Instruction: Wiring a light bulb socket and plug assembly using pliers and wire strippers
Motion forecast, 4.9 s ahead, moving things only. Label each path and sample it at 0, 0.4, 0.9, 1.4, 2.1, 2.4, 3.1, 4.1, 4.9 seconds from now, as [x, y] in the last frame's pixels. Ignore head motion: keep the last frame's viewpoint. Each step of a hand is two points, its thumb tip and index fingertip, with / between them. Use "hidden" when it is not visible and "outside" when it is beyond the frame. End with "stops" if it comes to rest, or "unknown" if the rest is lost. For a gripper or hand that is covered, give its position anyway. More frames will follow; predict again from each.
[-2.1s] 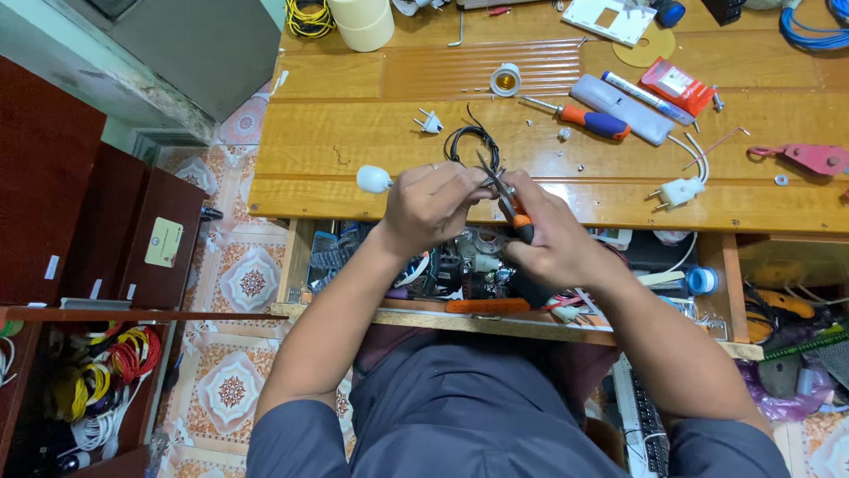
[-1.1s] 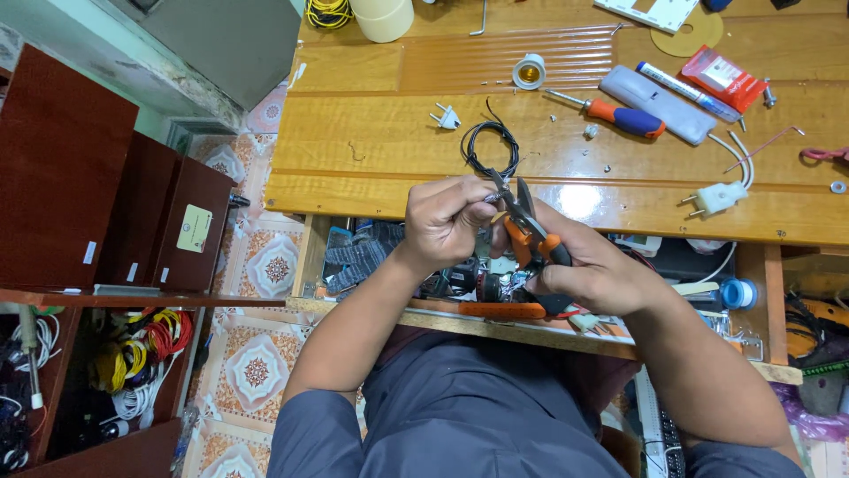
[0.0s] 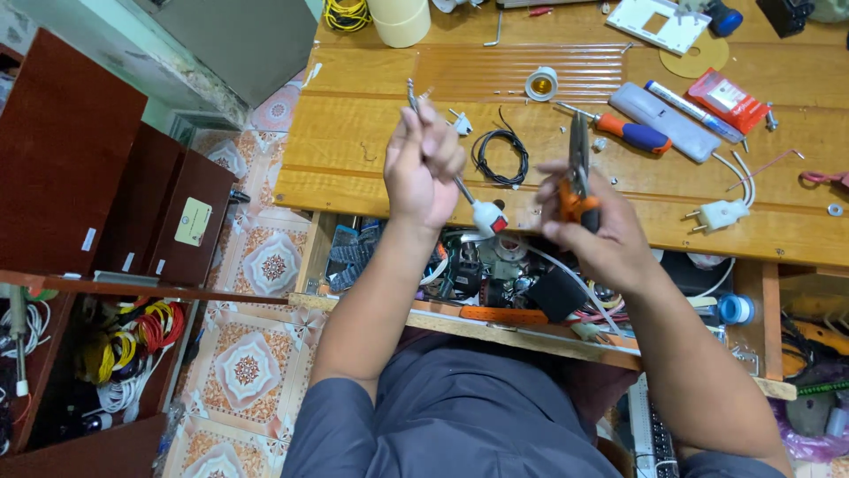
orange-handled cutting pliers: [577, 190] [549, 181] [546, 182] [549, 186] [526, 167] stops
white switched lamp socket with metal gooseneck: [483, 214] [466, 196] [467, 196] [475, 208] [495, 225] [501, 214] [561, 171] [543, 185] [542, 192]
left hand: [406, 109]/[429, 120] [385, 109]/[396, 110] [386, 113]/[399, 112] [408, 115]/[425, 118] [436, 123]/[452, 130] [436, 127]/[445, 124] [526, 177]/[521, 149] [526, 184]/[525, 172] [524, 192]/[529, 188]
right hand: [544, 233]/[541, 167] [554, 200]/[561, 151] [551, 194]/[567, 154] [542, 184]/[555, 149] [503, 226]/[509, 182] [490, 231]/[499, 182] [558, 174]/[564, 154] [544, 185]/[539, 177] [534, 205]/[533, 170]

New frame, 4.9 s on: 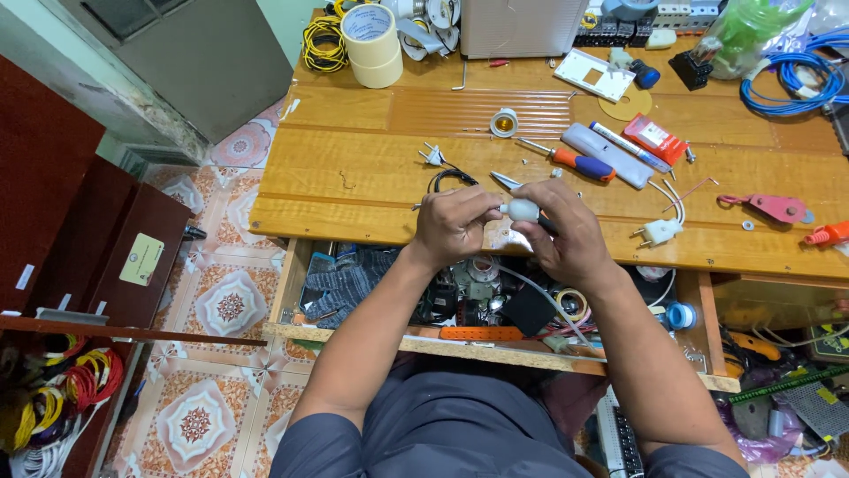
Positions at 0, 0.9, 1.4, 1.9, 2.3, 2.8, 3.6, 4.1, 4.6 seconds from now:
white switched lamp socket with metal gooseneck: [520, 210] [523, 209] [524, 208] [522, 210] [528, 216] [536, 214] [530, 234] [519, 250] [520, 245]
left hand: [504, 210]/[507, 207] [512, 213]/[515, 213] [508, 206]/[512, 208] [505, 205]/[509, 208] [508, 221]/[504, 224] [510, 215]/[511, 213] [514, 225]/[524, 220] [522, 238]/[523, 241] [520, 221]/[525, 232]
right hand: [514, 221]/[512, 190] [525, 215]/[515, 196] [516, 214]/[523, 189] [513, 221]/[523, 188] [535, 220]/[523, 201] [540, 220]/[529, 200] [509, 246]/[530, 212] [515, 251]/[519, 220] [517, 248]/[520, 219]

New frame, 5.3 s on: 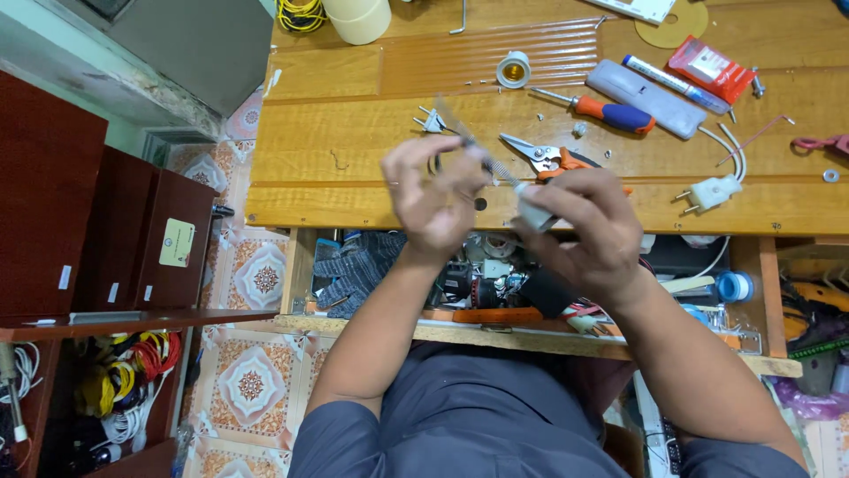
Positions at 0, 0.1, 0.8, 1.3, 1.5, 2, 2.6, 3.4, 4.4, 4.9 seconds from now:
white switched lamp socket with metal gooseneck: [533, 206] [547, 192] [493, 148] [516, 197] [519, 200] [431, 193] [432, 182] [405, 176] [416, 167] [376, 200]
left hand: [484, 176]/[480, 161] [432, 146]/[439, 137] [475, 182]/[497, 153] [507, 195]/[533, 182] [511, 200]/[525, 191] [513, 210]/[531, 205] [512, 217]/[530, 211] [515, 208]/[523, 198] [522, 226]/[528, 217] [476, 172]/[482, 164]
right hand: [516, 218]/[529, 190] [534, 197]/[543, 192] [533, 232]/[559, 168] [540, 252]/[548, 190] [544, 275]/[534, 189] [542, 210]/[540, 196] [537, 209]/[525, 207] [527, 200]/[528, 187] [528, 206]/[523, 204] [541, 154]/[551, 133]

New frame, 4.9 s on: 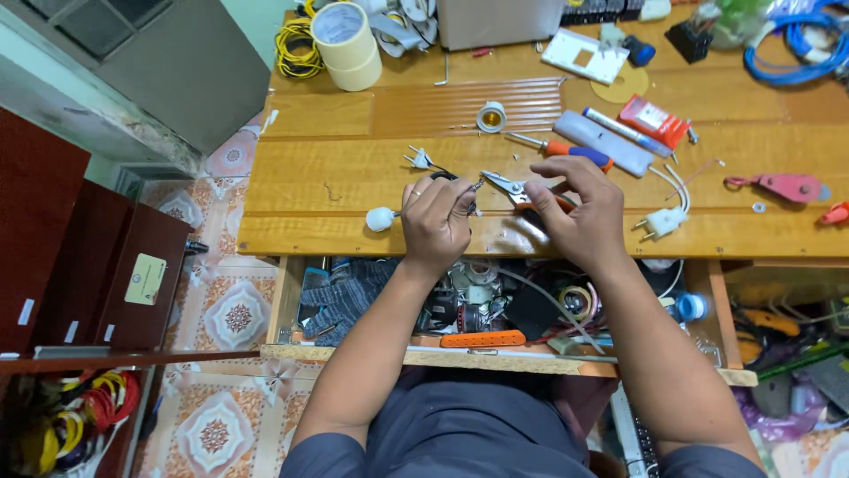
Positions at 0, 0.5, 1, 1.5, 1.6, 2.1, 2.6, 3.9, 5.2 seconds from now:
orange-handled cutting pliers: [524, 194] [525, 194] [531, 197] [537, 196] [539, 194] [546, 182] [518, 213] [514, 210] [509, 233]
white switched lamp socket with metal gooseneck: [381, 219] [370, 224] [377, 226] [381, 227] [381, 227] [379, 240] [369, 232] [349, 230] [353, 203]
left hand: [472, 194]/[475, 189] [457, 193]/[459, 186] [458, 195]/[460, 186] [460, 200]/[461, 187] [461, 199]/[462, 187] [446, 189]/[455, 187] [437, 182]/[440, 173] [459, 190]/[456, 183] [469, 205]/[459, 202]
right hand: [525, 181]/[533, 164] [528, 195]/[537, 170] [515, 229]/[540, 158] [525, 219]/[545, 186] [531, 215]/[548, 184] [558, 186]/[527, 155] [493, 234]/[480, 203] [499, 226]/[497, 183] [496, 246]/[488, 240]

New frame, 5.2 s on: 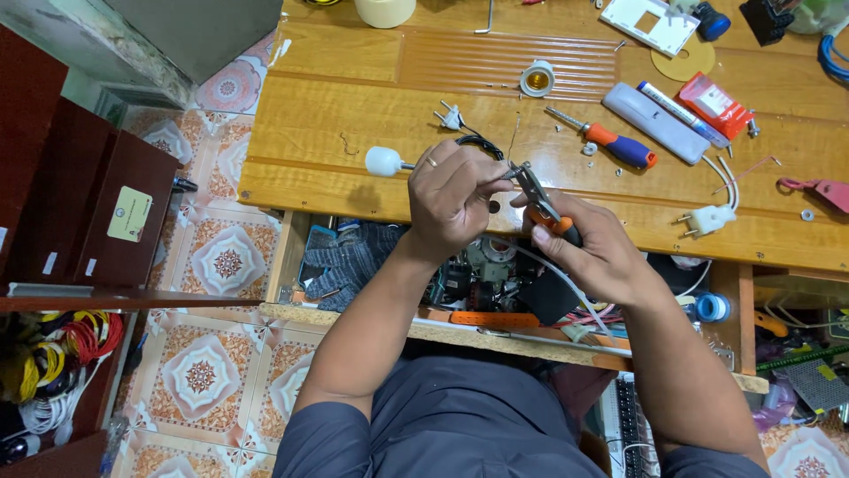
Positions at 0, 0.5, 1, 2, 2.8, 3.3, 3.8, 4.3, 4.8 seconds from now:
orange-handled cutting pliers: [547, 212] [553, 193] [547, 189] [537, 218] [545, 203] [609, 163] [607, 164] [586, 183] [584, 214]
white switched lamp socket with metal gooseneck: [385, 162] [376, 175] [397, 215] [414, 189] [411, 209] [390, 194] [384, 135] [383, 146] [385, 134]
left hand: [520, 180]/[507, 174] [515, 159]/[502, 161] [504, 161]/[499, 162] [519, 196]/[513, 186] [514, 169]/[517, 165] [513, 157]/[512, 154] [513, 168]/[513, 161] [499, 170]/[508, 169] [513, 181]/[511, 183]
right hand: [536, 228]/[526, 219] [543, 208]/[548, 163] [537, 207]/[548, 159] [526, 240]/[513, 215] [524, 216]/[535, 187] [583, 174]/[597, 146] [612, 180]/[610, 124] [615, 193]/[587, 147] [575, 235]/[574, 206]

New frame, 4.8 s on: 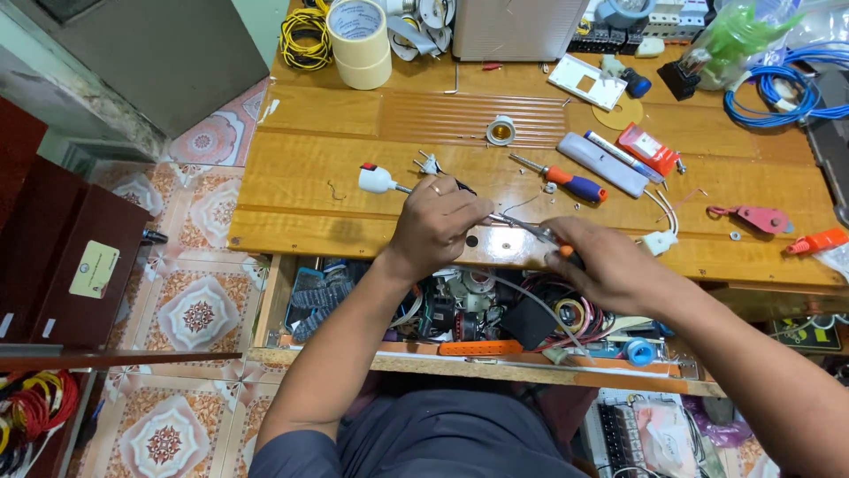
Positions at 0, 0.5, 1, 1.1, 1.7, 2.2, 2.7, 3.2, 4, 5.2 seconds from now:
orange-handled cutting pliers: [553, 242] [573, 245] [574, 246] [578, 247] [566, 297] [574, 297] [572, 259] [549, 299] [547, 316] [494, 240]
white switched lamp socket with metal gooseneck: [377, 179] [406, 219] [514, 254] [517, 249] [386, 222] [398, 203] [389, 184] [380, 193] [338, 193] [394, 211]
left hand: [491, 215]/[488, 217] [508, 236]/[511, 228] [506, 266]/[523, 281] [511, 261]/[525, 266] [482, 242]/[510, 232] [492, 228]/[510, 234] [504, 231]/[506, 231] [479, 212]/[494, 216] [441, 169]/[453, 171] [483, 203]/[482, 192]
right hand: [547, 261]/[543, 236] [578, 270]/[562, 223] [596, 248]/[575, 220] [595, 264]/[575, 222] [558, 322]/[543, 319] [565, 321]/[544, 296] [567, 274]/[545, 285] [543, 315]/[529, 320] [546, 341]/[529, 328] [474, 260]/[481, 268]

